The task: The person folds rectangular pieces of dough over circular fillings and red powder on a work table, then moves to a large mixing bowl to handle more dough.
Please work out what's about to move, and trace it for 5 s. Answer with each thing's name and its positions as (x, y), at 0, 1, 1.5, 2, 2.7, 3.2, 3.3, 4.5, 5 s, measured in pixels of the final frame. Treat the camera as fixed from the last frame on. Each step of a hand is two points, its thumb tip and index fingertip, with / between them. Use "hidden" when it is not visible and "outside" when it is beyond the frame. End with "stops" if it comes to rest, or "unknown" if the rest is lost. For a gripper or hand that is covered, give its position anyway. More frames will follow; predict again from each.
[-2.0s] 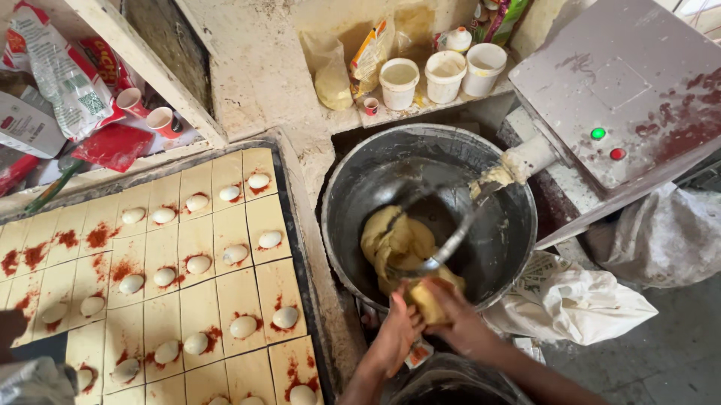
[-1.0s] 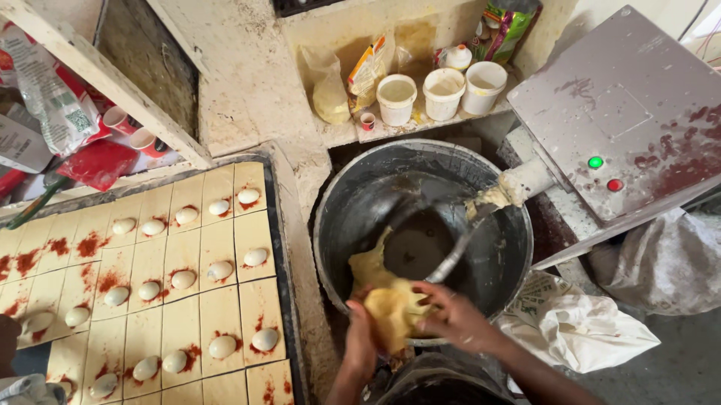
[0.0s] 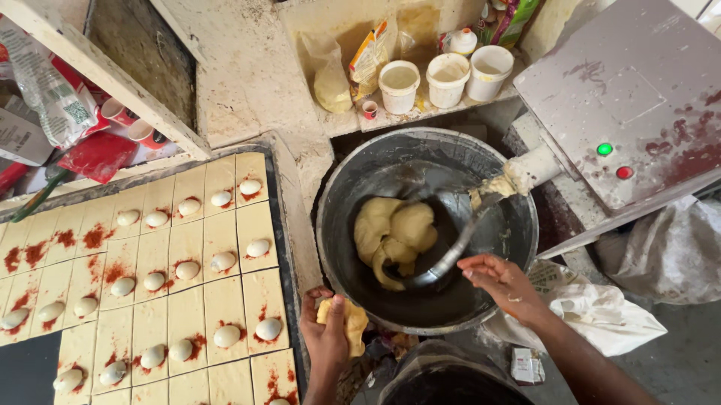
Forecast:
lump of yellow dough: (345, 322) (382, 324) (404, 331) (448, 171) hidden hidden hidden hidden hidden
dough rectangle with egg filling: (121, 404) (121, 404) (121, 404) (121, 404) (121, 404) (121, 404) (121, 404) outside outside
left hand: (338, 294)/(336, 292) (370, 307)/(373, 299) (384, 368)/(375, 321) outside/(333, 401) outside outside outside (109, 389)/(126, 378) (131, 388)/(121, 377)
right hand: (467, 269)/(460, 262) (400, 366)/(394, 334) (409, 336)/(398, 312) (455, 196)/(469, 164) (277, 393)/(280, 375) outside outside outside outside/(131, 395)

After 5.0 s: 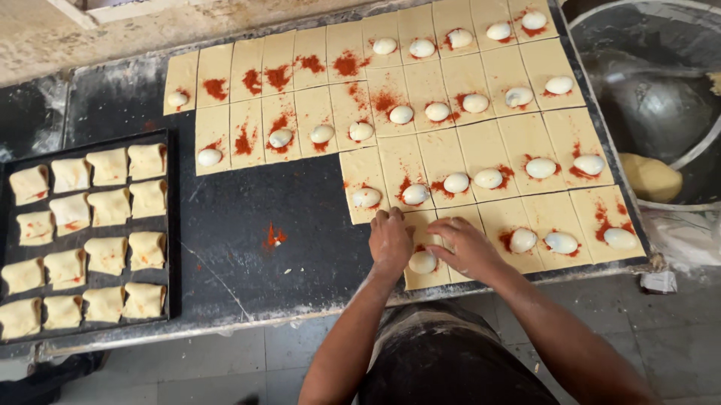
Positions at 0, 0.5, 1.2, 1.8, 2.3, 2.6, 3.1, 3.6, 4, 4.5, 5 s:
dough rectangle with egg filling: (462, 231) (462, 231) (462, 231) (459, 230) (452, 230) (460, 239) (471, 255) stops
dough rectangle with egg filling: (509, 233) (509, 233) (509, 233) (509, 233) (509, 233) (509, 233) (509, 233) (512, 224) (510, 230) (521, 244) (531, 246)
left hand: (410, 228)/(399, 216) (413, 231)/(402, 222) (424, 280)/(426, 268) (431, 200)/(427, 200) (440, 208)/(429, 206) (451, 237)/(447, 229) (472, 283)/(473, 266) (490, 198)/(481, 201) (498, 210)/(489, 205) (515, 271)/(517, 257) (529, 185)/(529, 199)
right hand: (428, 249)/(429, 230) (429, 237)/(427, 220) (442, 278)/(436, 267) (462, 255)/(452, 240) (448, 259)/(445, 249) (469, 238)/(460, 216) (488, 273)/(481, 263) (515, 251)/(504, 231) (510, 224)/(509, 202) (519, 275)/(519, 261) (555, 245)/(546, 227)

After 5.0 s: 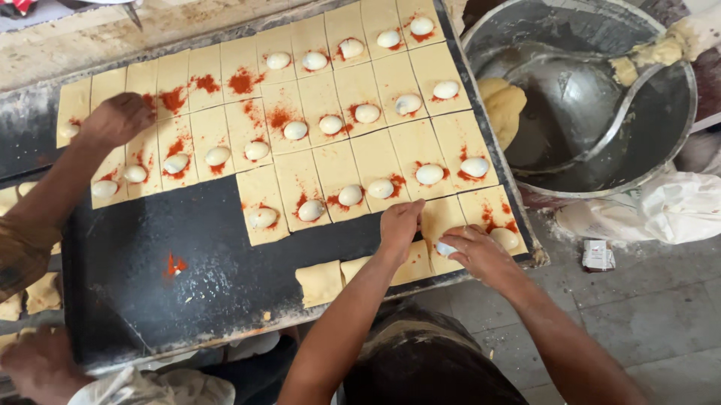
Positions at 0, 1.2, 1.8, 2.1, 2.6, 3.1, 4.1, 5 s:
dough rectangle with egg filling: (446, 231) (471, 250) (471, 250) (471, 250) (471, 250) (461, 254) (416, 265) (416, 265)
dough rectangle with egg filling: (492, 219) (498, 223) (510, 215) (507, 217) (513, 231) (509, 240) (457, 251) (457, 251)
dough rectangle with egg filling: (261, 205) (261, 205) (261, 205) (261, 205) (261, 205) (261, 205) (234, 222) (208, 228)
left hand: (421, 200)/(425, 213) (434, 239)/(431, 232) (479, 189)/(473, 192) (481, 198)/(467, 196) (505, 257)/(513, 243) (488, 247)/(478, 231) (232, 200)/(227, 201) (236, 221)/(232, 207)
right hand: (449, 257)/(441, 240) (500, 246)/(501, 232) (517, 242)/(504, 230) (513, 244)/(498, 232) (518, 244)/(509, 239) (519, 243)/(516, 230) (248, 250)/(237, 236) (248, 216)/(240, 201)

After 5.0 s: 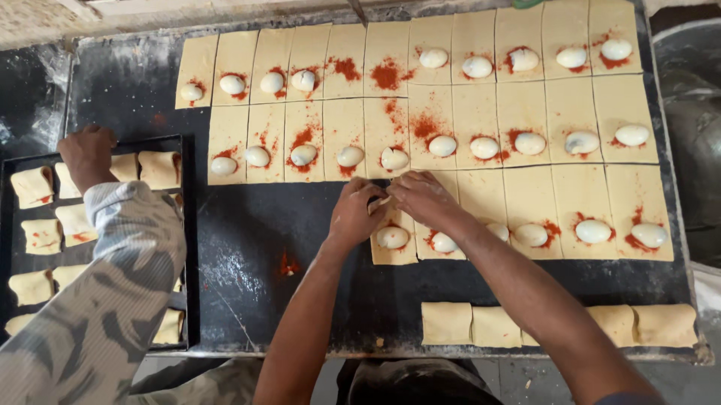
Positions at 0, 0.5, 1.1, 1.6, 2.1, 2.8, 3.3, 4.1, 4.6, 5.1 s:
dough rectangle with egg filling: (392, 228) (398, 243) (406, 241) stops
dough rectangle with egg filling: (437, 234) (437, 234) (444, 208) (450, 213) (452, 212) (450, 216) (448, 228) (476, 228) (482, 234) (482, 234)
dough rectangle with egg filling: (484, 197) (484, 197) (484, 197) (484, 197) (484, 197) (484, 197) (484, 197) (503, 201) (503, 199) (509, 222)
left hand: (383, 211)/(382, 195) (384, 237)/(385, 226) (397, 240)/(391, 236) (439, 177)/(430, 186) (436, 178)/(427, 170) (438, 182)/(439, 172) (436, 250)/(443, 237) (463, 236)/(465, 225) (486, 163)/(474, 167) (511, 206)/(510, 192)
right hand: (395, 208)/(388, 189) (405, 229)/(402, 227) (441, 251)/(442, 234) (451, 242)/(448, 224) (454, 190)/(456, 172) (453, 185)/(452, 177) (458, 254)/(454, 246) (518, 233)/(514, 215) (520, 217)/(515, 200) (509, 196)/(502, 185)

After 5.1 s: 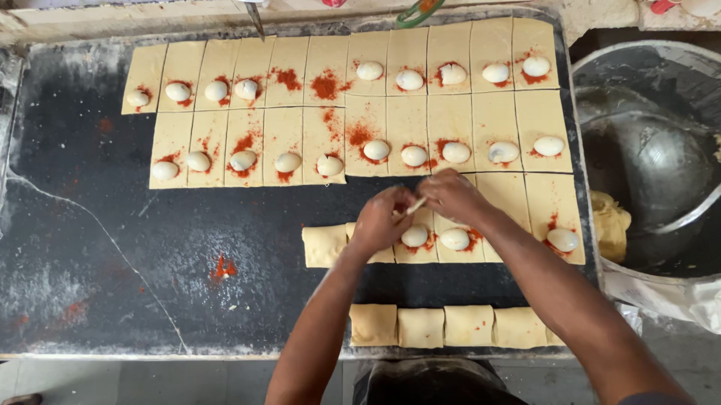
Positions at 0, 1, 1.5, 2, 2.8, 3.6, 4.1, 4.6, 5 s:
dough rectangle with egg filling: (457, 237) (460, 212) (465, 234) (472, 238) (462, 246) stops
dough rectangle with egg filling: (504, 200) (504, 200) (504, 200) (503, 210) (520, 234) (511, 246) stops
dough rectangle with egg filling: (555, 218) (555, 218) (555, 218) (555, 218) (555, 218) (549, 218) (558, 223) (567, 236) (558, 254)
left hand: (413, 214)/(413, 201) (446, 179)/(432, 178) (450, 237)/(452, 226) (466, 229)/(458, 215) (512, 224)/(512, 212) (537, 199)/(518, 187) (553, 197)/(544, 186) (547, 264)/(560, 249) (462, 279)/(457, 265)
right hand: (419, 205)/(413, 195) (461, 246)/(456, 230) (472, 223)/(468, 210) (502, 248)/(503, 229) (531, 218)/(531, 196) (550, 251)/(548, 235) (569, 220)/(573, 196) (565, 267)/(563, 255) (536, 260)/(539, 250)

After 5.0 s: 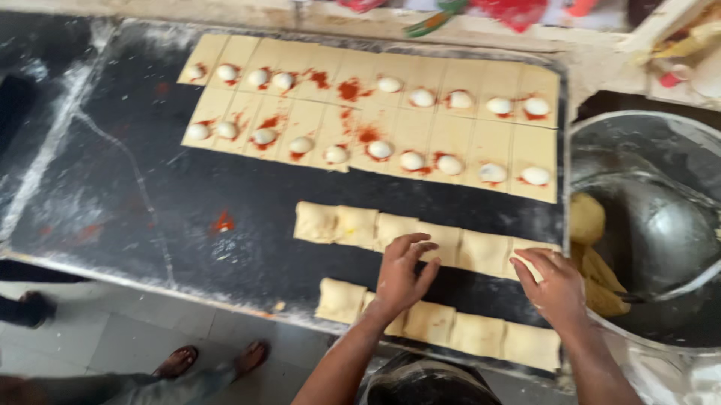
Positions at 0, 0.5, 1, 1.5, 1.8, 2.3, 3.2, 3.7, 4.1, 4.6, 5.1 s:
boiled egg half: hidden hidden (126, 253) (126, 253) (126, 253) (126, 253) (129, 267) (163, 238) (323, 122) (353, 81) (345, 82)
boiled egg half with loose yolk: hidden hidden hidden (108, 227) (108, 227) (108, 227) (127, 236) (129, 239) (203, 203) (277, 136) (310, 97)
left hand: (436, 260)/(434, 247) (332, 270)/(332, 259) (383, 260)/(385, 250) (469, 257)/(469, 247) (414, 261)/(414, 249) (292, 254)/(293, 243) (131, 243)/(125, 220) (128, 237)/(127, 228) (192, 199)/(201, 190) (269, 134)/(277, 124) (301, 99)/(300, 85)
right hand: (513, 261)/(518, 253) (401, 274)/(406, 262) (458, 254)/(463, 244) (519, 234)/(526, 224) (498, 231)/(503, 220) (370, 244)/(373, 232) (137, 278)/(139, 262) (171, 238)/(173, 230) (327, 119)/(331, 115) (355, 93)/(353, 83) (310, 100)/(311, 89)

